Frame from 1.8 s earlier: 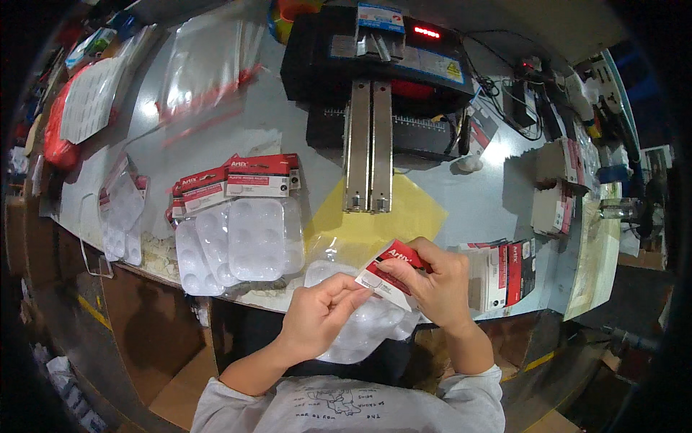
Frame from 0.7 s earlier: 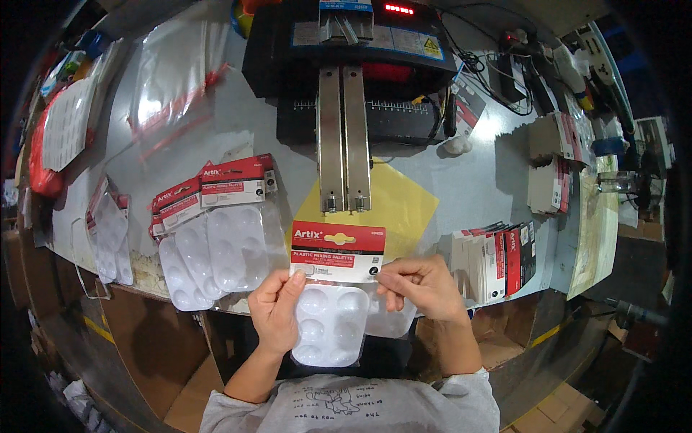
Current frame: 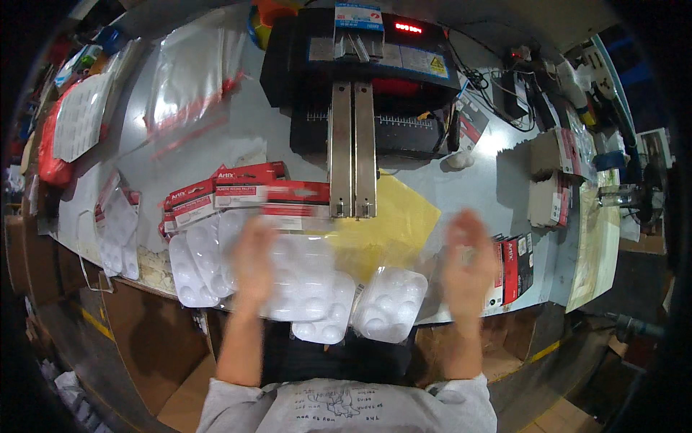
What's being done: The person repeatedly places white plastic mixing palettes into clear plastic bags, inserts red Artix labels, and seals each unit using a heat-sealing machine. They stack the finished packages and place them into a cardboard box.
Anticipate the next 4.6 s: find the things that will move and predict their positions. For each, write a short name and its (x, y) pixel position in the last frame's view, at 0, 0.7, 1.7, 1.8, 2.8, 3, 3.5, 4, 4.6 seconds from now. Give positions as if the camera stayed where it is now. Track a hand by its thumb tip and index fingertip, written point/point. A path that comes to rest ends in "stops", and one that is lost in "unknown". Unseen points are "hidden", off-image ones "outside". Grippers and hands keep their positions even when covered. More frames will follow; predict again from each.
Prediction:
bagged white mixing palette: (297, 278) (199, 254) stops
red Artix header card: (294, 205) (203, 188) stops
bagged white mixing palette: (389, 304) (347, 328) (334, 325) (339, 309) (235, 264) stops
red Artix header card: hidden (425, 272) (343, 258) (340, 240) (235, 200) stops
bagged white mixing palette: hidden hidden (394, 312) (394, 312) (394, 312) (389, 307) (347, 331) (333, 319) (333, 321)
red Artix header card: hidden hidden hidden hidden (507, 264) (492, 274) (378, 282) (343, 258) (338, 254)
left hand: (259, 222)/(261, 222) (331, 294)/(333, 289) (308, 272)/(318, 278) (309, 256)/(317, 261) (382, 268)/(376, 262) (360, 285)/(358, 281) (354, 302)/(348, 298) (304, 275)/(312, 280) (304, 272)/(309, 277)
right hand: (452, 233)/(467, 220) (410, 277)/(432, 255) (382, 278)/(376, 286) (380, 257)/(376, 269) (483, 260)/(524, 245) (463, 279)/(486, 258) (362, 289)/(391, 281) (387, 284)/(380, 289) (378, 276)/(376, 283)

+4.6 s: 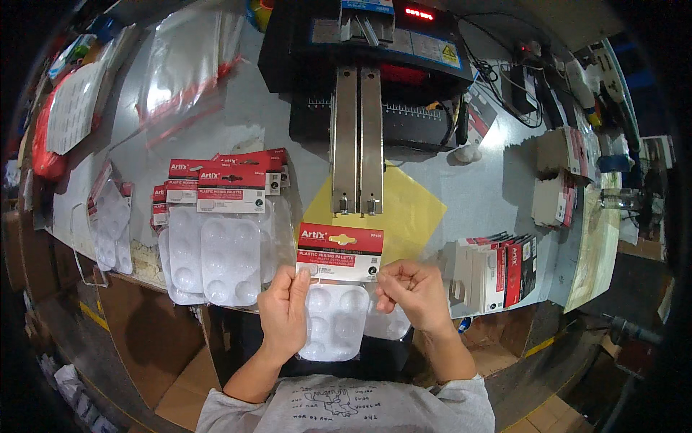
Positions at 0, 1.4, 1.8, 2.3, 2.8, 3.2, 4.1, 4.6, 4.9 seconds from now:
bagged white mixing palette: (333, 323) (248, 253) stops
red Artix header card: (339, 252) (260, 187) stops
bagged white mixing palette: (388, 319) (357, 331) (352, 336) (333, 314) (340, 265) (233, 241) (239, 228) stops
red Artix header card: hidden (390, 293) (379, 292) (347, 253) (334, 195) (197, 184) (202, 171) stops
bagged white mixing palette: hidden hidden hidden (394, 315) (394, 315) (394, 315) (356, 338) (332, 317) (333, 296)
red Artix header card: hidden hidden hidden hidden hidden (524, 272) (382, 290) (346, 252) (340, 232)
left hand: (302, 268)/(307, 273) (342, 306)/(344, 301) (342, 305)/(344, 301) (304, 267)/(308, 273) (307, 217)/(306, 226) (294, 241)/(273, 227) (349, 305)/(347, 300) (306, 265)/(311, 263) (305, 244)/(307, 255)
right hand: (380, 273)/(377, 280) (389, 298)/(412, 271) (364, 306)/(384, 281) (386, 280)/(378, 285) (382, 216)/(374, 220) (484, 264)/(532, 246) (367, 300)/(389, 281) (386, 280)/(379, 283) (379, 250)/(375, 261)

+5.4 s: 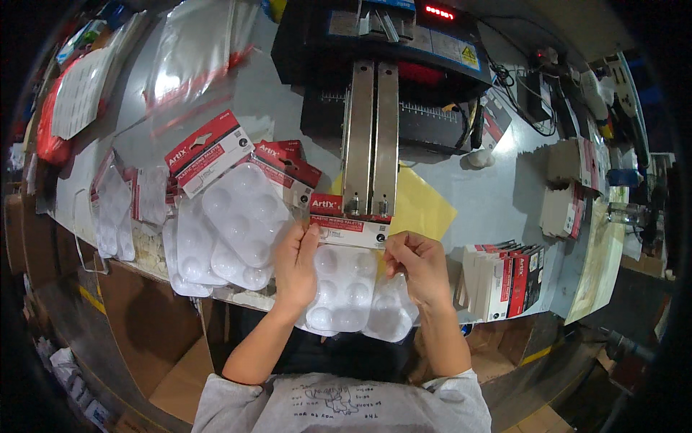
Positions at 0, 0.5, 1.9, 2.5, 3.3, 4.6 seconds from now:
bagged white mixing palette: (342, 288) (348, 269) (217, 243) (217, 243) (217, 243) hidden
red Artix header card: (348, 222) (345, 195) (202, 174) (202, 174) (202, 174) hidden
bagged white mixing palette: (391, 312) (391, 312) (362, 330) (368, 334) (341, 282) (229, 237)
red Artix header card: hidden hidden (397, 287) (396, 293) (346, 210) (210, 170)
left hand: (310, 226)/(318, 238) (314, 204)/(319, 219) (359, 301)/(354, 295) (363, 302)/(361, 297) (312, 232)/(320, 237) (323, 270)/(315, 258)
right hand: (390, 243)/(386, 250) (393, 217)/(385, 222) (380, 287)/(406, 274) (391, 286)/(403, 281) (389, 237)/(380, 246) (472, 273)/(512, 259)

